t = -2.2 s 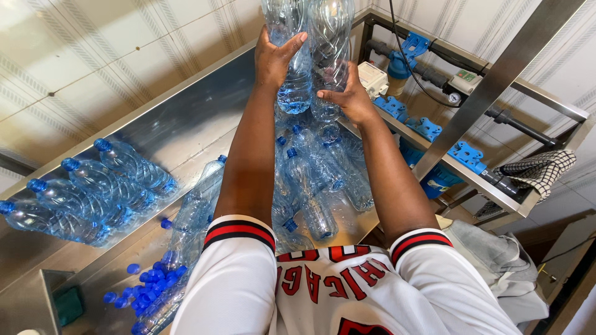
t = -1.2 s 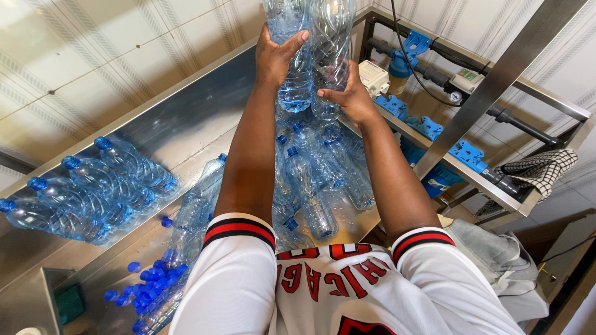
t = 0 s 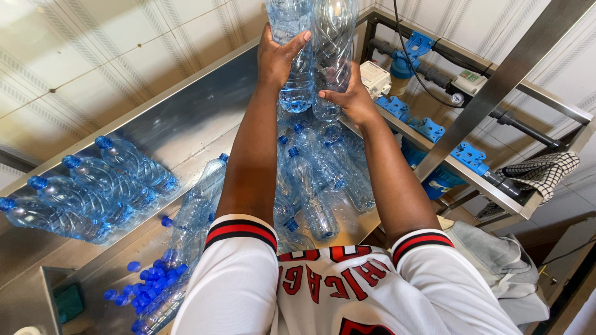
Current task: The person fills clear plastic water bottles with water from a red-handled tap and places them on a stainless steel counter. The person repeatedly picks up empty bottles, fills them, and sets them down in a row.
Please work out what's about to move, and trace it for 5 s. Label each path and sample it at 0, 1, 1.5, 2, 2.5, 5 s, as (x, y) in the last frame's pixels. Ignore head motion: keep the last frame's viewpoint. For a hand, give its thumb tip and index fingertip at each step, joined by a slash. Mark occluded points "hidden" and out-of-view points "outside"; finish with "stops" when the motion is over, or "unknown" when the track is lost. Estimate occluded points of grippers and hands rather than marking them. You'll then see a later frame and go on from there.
clear plastic bottle with blue neck: (292, 51) (293, 53) (293, 52) (294, 51) (287, 45) (164, 161)
clear plastic bottle with blue neck: (332, 54) (333, 55) (333, 54) (333, 55) (342, 41) hidden
clear plastic bottle with blue neck: (202, 194) (202, 194) (202, 194) (202, 194) (202, 194) (191, 182)
left hand: (318, 23)/(266, 11) (317, 27)/(289, 16) (316, 26)/(288, 14) (316, 29)/(268, 14) (312, 37)/(278, 22) (207, 200)/(183, 190)
right hand: (311, 89)/(334, 52) (312, 91)/(334, 52) (313, 91)/(336, 53) (314, 92)/(336, 54) (338, 80)/(363, 31) unknown

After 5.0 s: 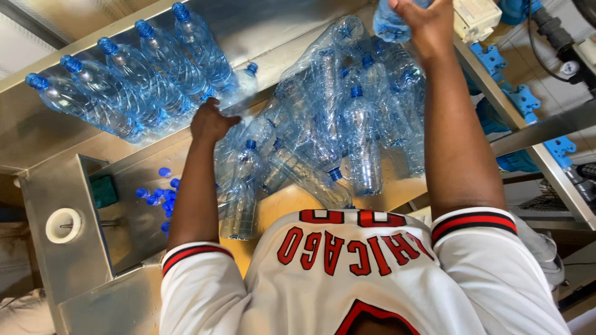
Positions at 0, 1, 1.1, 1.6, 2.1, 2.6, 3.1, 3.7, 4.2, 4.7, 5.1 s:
clear plastic bottle with blue neck: hidden (395, 11) (394, 17) (390, 30) (390, 38) (396, 33) (393, 27) (391, 30) (391, 30) (391, 25) (392, 24)
clear plastic bottle with blue neck: (233, 98) (440, 30) (440, 39) (426, 53) (424, 58) (431, 56) (429, 50) (426, 50) (427, 51) (432, 42) (436, 41)
clear plastic bottle with blue neck: (242, 191) (242, 191) (241, 191) (239, 193) (234, 188) (238, 200) (247, 211) (243, 222) (254, 212) (210, 140) (219, 158)
left hand: (245, 121)/(220, 104) (411, 17)/outside (365, 41)/outside (254, 176)/(236, 153) (249, 182)/(204, 146) (257, 202)/(220, 176) (251, 196)/(234, 186) (246, 223)/(229, 209) (246, 211)/(229, 196) (223, 176)/(212, 180) (218, 196)/(216, 210)

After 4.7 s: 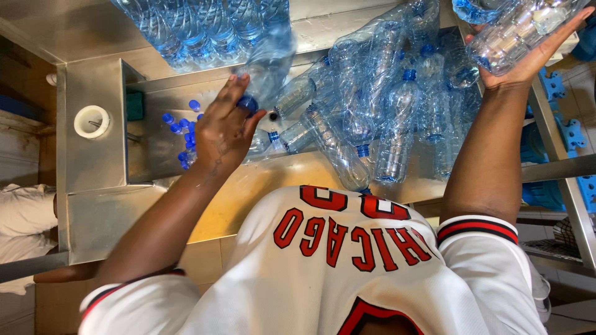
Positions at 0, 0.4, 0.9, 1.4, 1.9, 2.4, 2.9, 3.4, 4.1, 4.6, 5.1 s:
clear plastic bottle with blue neck: (478, 9) (480, 8) outside outside outside outside outside outside outside stops
clear plastic bottle with blue neck: (521, 32) (525, 33) (532, 23) (552, 11) outside outside outside outside outside outside outside
clear plastic bottle with blue neck: (267, 70) (260, 101) (266, 123) (285, 133) hidden hidden hidden hidden hidden hidden hidden
left hand: (264, 113)/(253, 114) (247, 139)/(241, 151) (253, 163)/(241, 168) (288, 94)/(275, 86) outside outside outside outside outside outside outside
right hand: (589, 31)/outside (590, 31)/outside (482, 96)/outside outside outside outside outside outside (504, 10)/outside (508, 8)/outside (517, 9)/outside

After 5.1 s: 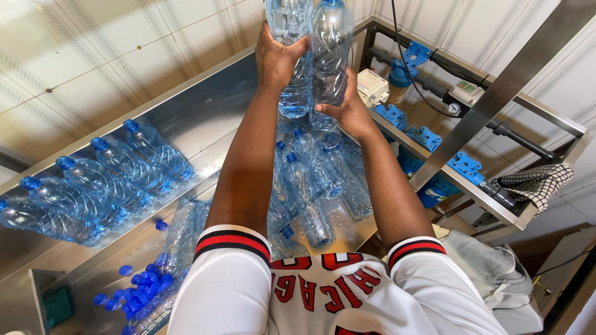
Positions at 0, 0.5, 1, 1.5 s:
clear plastic bottle with blue neck: (330, 61) (356, 53) (337, 54) (334, 52)
left hand: (321, 25)/outside (320, 49)/(278, 28) (320, 43)/(277, 23) (316, 44)/(269, 21)
right hand: (311, 104)/(340, 61) (338, 101)/(369, 57) (324, 103)/(352, 62) (322, 95)/(349, 51)

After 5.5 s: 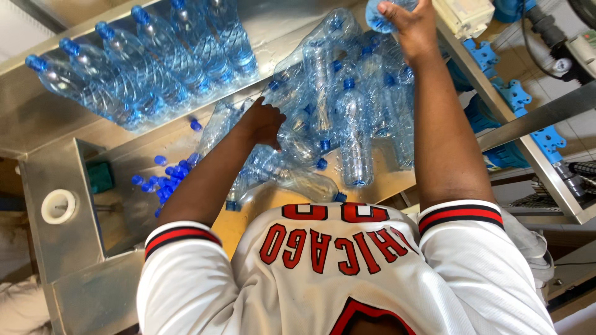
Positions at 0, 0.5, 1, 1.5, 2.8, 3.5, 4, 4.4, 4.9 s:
clear plastic bottle with blue neck: (287, 104) outside outside outside outside outside outside outside outside
left hand: (285, 158)/(284, 125) (310, 45)/(275, 19) (325, 18)/outside (406, 27)/outside (398, 29)/outside outside outside outside outside

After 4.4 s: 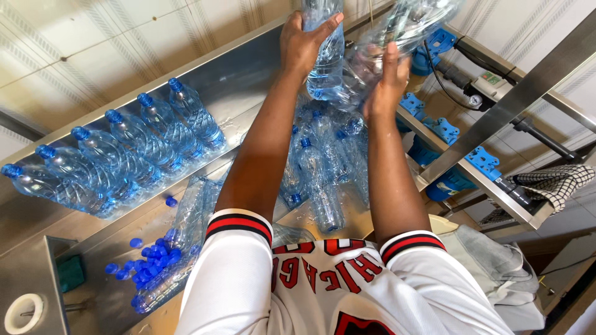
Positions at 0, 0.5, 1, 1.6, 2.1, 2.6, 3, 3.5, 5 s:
clear plastic bottle with blue neck: (324, 47) (319, 33) (319, 31) (315, 30) (316, 32) (315, 33) (317, 36) (317, 35) (317, 30)
clear plastic bottle with blue neck: (391, 48) (360, 41) (362, 34) (351, 31) (356, 38) (354, 50) (356, 43) stops
left hand: (349, 11)/(303, 3) (349, 8)/outside (350, 5)/outside (343, 6)/outside (348, 9)/outside (348, 12)/outside (349, 11)/outside (347, 12)/outside (347, 12)/outside
right hand: (396, 40)/(402, 43) (389, 26)/(372, 20) (392, 29)/(356, 38) (359, 46)/(375, 7) (378, 32)/(356, 49) (347, 66)/(349, 34) (342, 51)/(369, 20) (344, 53)/(366, 23) (337, 75)/(365, 28)

